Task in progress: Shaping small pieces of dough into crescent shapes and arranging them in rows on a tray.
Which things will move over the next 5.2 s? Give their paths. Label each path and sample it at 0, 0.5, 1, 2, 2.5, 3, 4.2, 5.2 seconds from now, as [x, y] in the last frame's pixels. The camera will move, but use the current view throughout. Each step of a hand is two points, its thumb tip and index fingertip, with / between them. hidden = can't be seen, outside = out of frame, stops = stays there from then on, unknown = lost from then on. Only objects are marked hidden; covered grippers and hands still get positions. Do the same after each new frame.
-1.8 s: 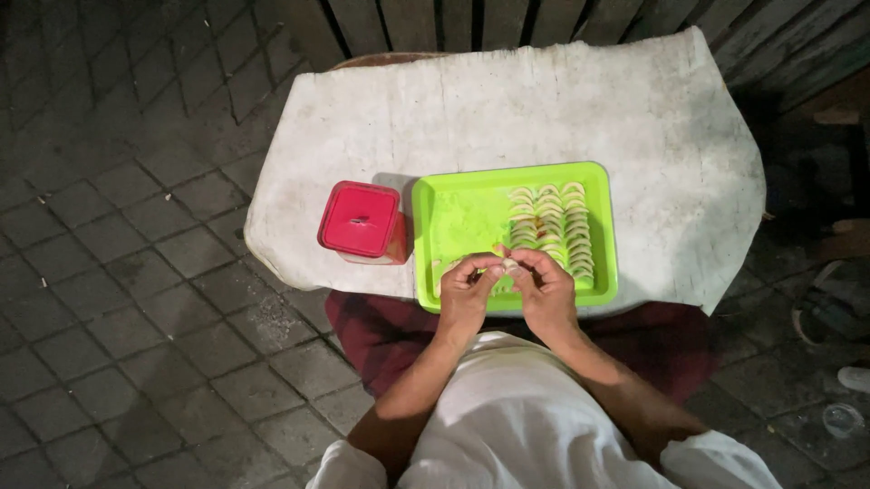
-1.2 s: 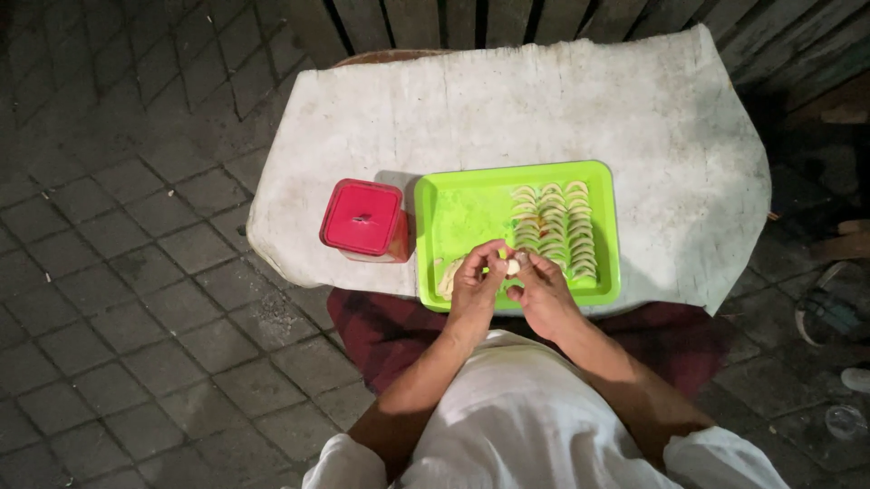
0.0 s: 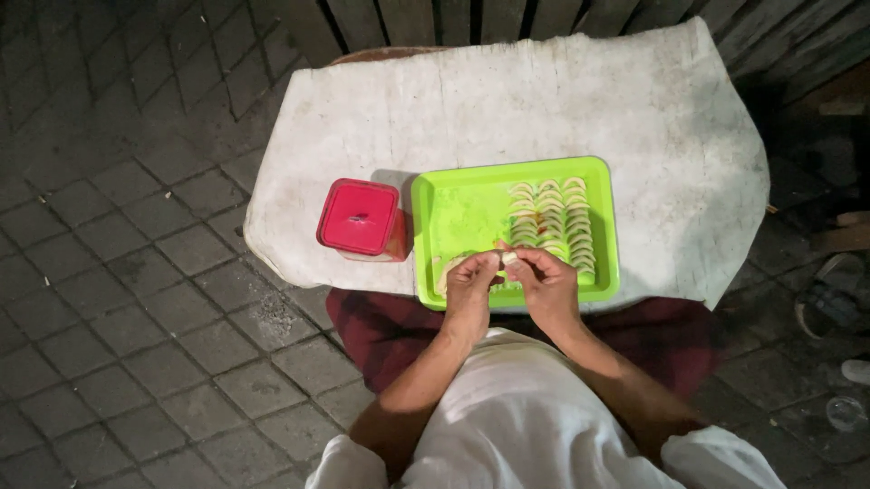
left hand: [497, 257]/[500, 253] [505, 261]/[507, 250] [514, 267]/[511, 245] [505, 261]/[508, 254] [503, 259]/[502, 254] [507, 266]/[514, 259] [495, 258]/[502, 262] [501, 263]/[498, 253]
right hand: [513, 262]/[513, 252] [517, 263]/[513, 253] [524, 257]/[521, 249] [525, 260]/[516, 251] [515, 263]/[512, 249] [519, 260]/[508, 274] [511, 266]/[507, 258] [506, 269]/[500, 254]

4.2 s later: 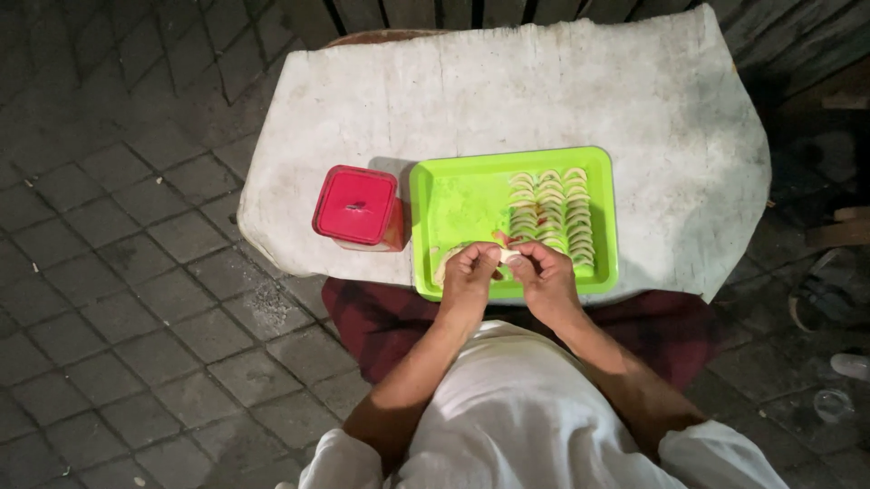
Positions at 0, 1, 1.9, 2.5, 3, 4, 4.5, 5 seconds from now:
small pale piece of dough: [508, 255] [508, 253] [477, 236] [507, 256] [517, 257] [515, 257] [523, 251] [529, 259]
left hand: [496, 249]/[504, 253] [503, 255]/[499, 244] [465, 233]/[474, 230] [496, 250]/[501, 244] [513, 260]/[514, 245] [519, 263]/[512, 266] [517, 247]/[518, 243] [523, 246]/[528, 257]
right hand: [512, 257]/[508, 249] [507, 260]/[502, 245] [667, 271]/[657, 256] [565, 263]/[560, 243] [522, 260]/[519, 247] [518, 261]/[508, 252] [526, 250]/[515, 243] [534, 257]/[524, 247]

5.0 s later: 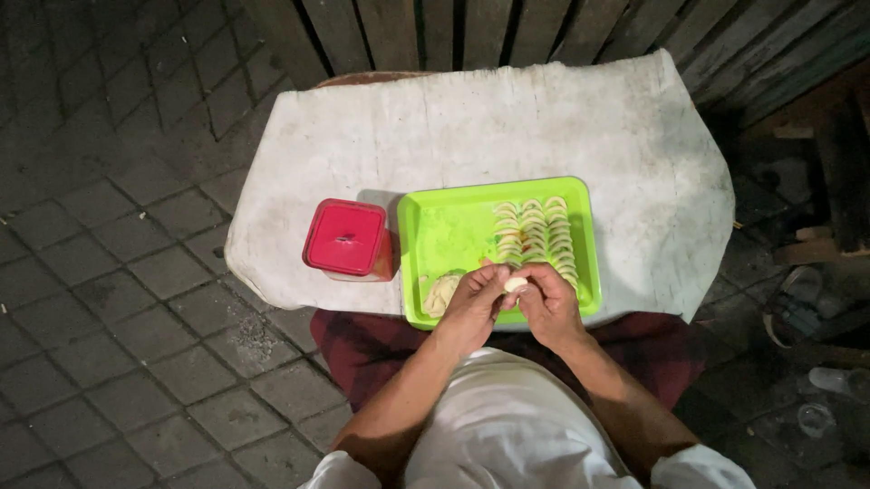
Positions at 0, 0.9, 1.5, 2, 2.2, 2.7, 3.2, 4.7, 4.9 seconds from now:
left hand: [509, 271]/[514, 282] [501, 273]/[511, 273] [504, 277]/[509, 266] [513, 283]/[510, 265] [512, 287]/[516, 268] [512, 283]/[511, 268] [507, 280]/[504, 273] stops

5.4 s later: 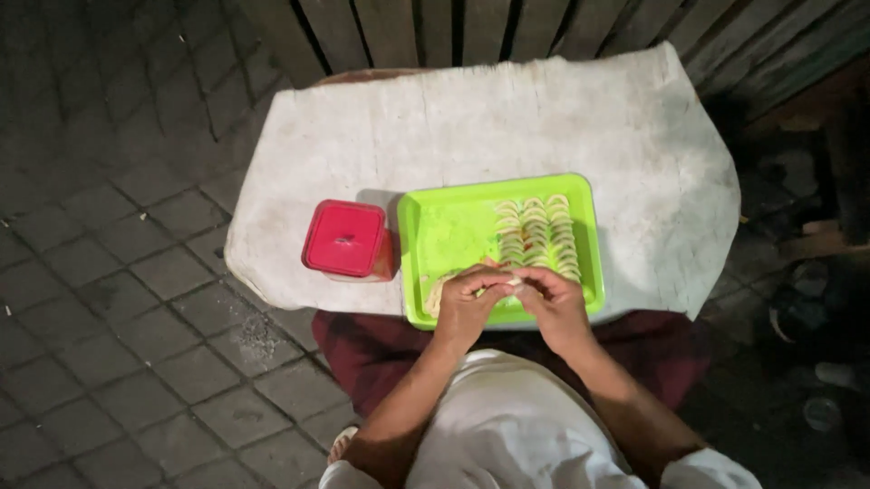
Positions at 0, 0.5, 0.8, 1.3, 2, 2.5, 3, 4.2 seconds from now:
left hand: [521, 285]/[516, 274] [511, 284]/[512, 290] [516, 285]/[508, 288] [505, 278]/[509, 281] [502, 279]/[507, 274] [509, 292]/[512, 276] [510, 287]/[512, 278] [505, 297]/[510, 289]
right hand: [517, 288]/[516, 272] [523, 283]/[520, 281] [516, 287]/[513, 282] [513, 285]/[515, 267] [522, 283]/[515, 276] [518, 287]/[519, 274] [526, 284]/[522, 277] [528, 290]/[521, 290]

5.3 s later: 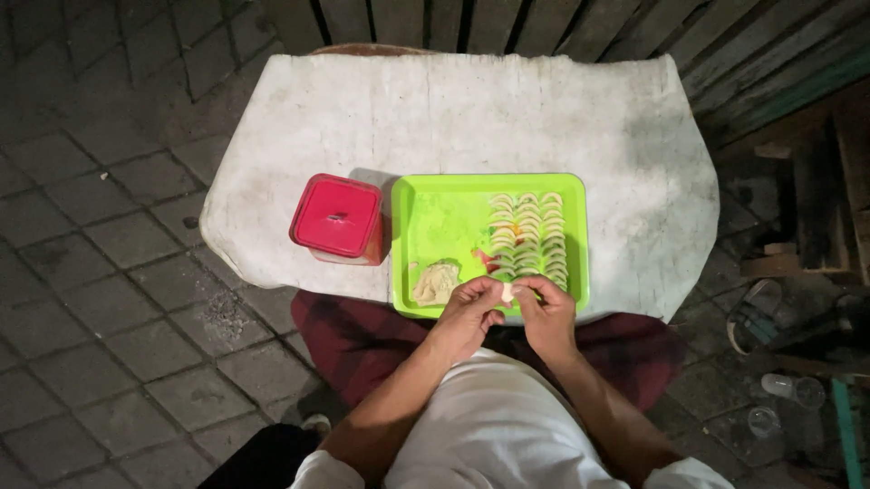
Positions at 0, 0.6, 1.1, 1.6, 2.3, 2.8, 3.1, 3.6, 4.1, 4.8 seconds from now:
left hand: [501, 285]/[504, 291] [501, 294]/[501, 290] [505, 290]/[501, 275] [499, 292]/[504, 284] [504, 290]/[504, 283] [497, 282]/[500, 265] [500, 289]/[508, 271] [503, 283]/[506, 274] [502, 287]/[504, 278] [492, 277]/[496, 274]
right hand: [519, 284]/[515, 284] [513, 297]/[503, 299] [504, 297]/[498, 286] [510, 293]/[517, 283] [518, 285]/[520, 279] [504, 292]/[501, 282] [515, 284]/[502, 289] [523, 278]/[516, 279] [514, 286]/[511, 282] [509, 286]/[500, 291]

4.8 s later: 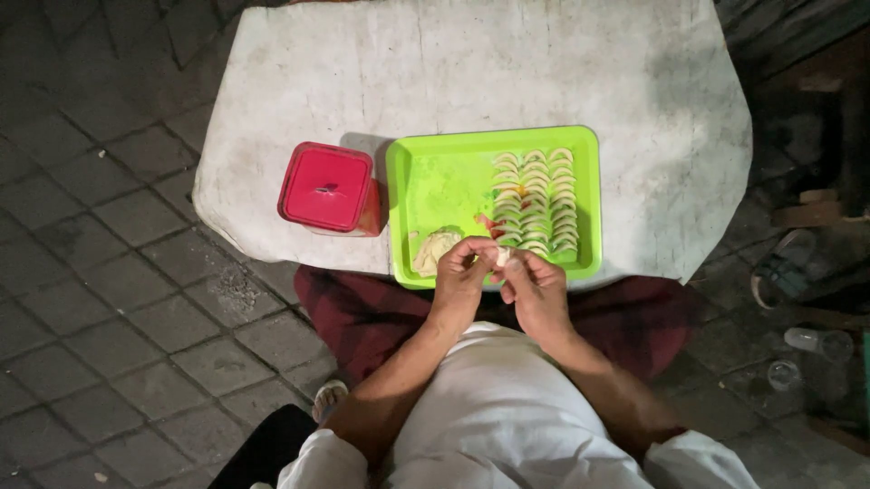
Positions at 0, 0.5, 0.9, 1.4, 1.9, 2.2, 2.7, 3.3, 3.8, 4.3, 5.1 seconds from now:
small pale piece of dough: [503, 255] [509, 263] [508, 254] [517, 262] [503, 260] [509, 259] [507, 260] [507, 258] [514, 265] [496, 273] hidden
left hand: [492, 249]/[497, 246] [502, 260]/[507, 249] [503, 256]/[505, 249] [514, 259]/[516, 252] [496, 260]/[507, 241] [499, 258]/[502, 250] [500, 255]/[491, 255] [503, 257]/[505, 246] [500, 252]/[501, 225] [481, 233]/[510, 210] [464, 254]/[450, 203]
right hand: [510, 259]/[501, 264] [519, 252]/[509, 276] [510, 264]/[515, 250] [522, 259]/[515, 260] [511, 258]/[512, 248] [516, 260]/[521, 253] [508, 266]/[500, 263] [511, 262]/[509, 244] [515, 269]/[508, 250] [494, 272]/[497, 268] [479, 299]/[496, 222]

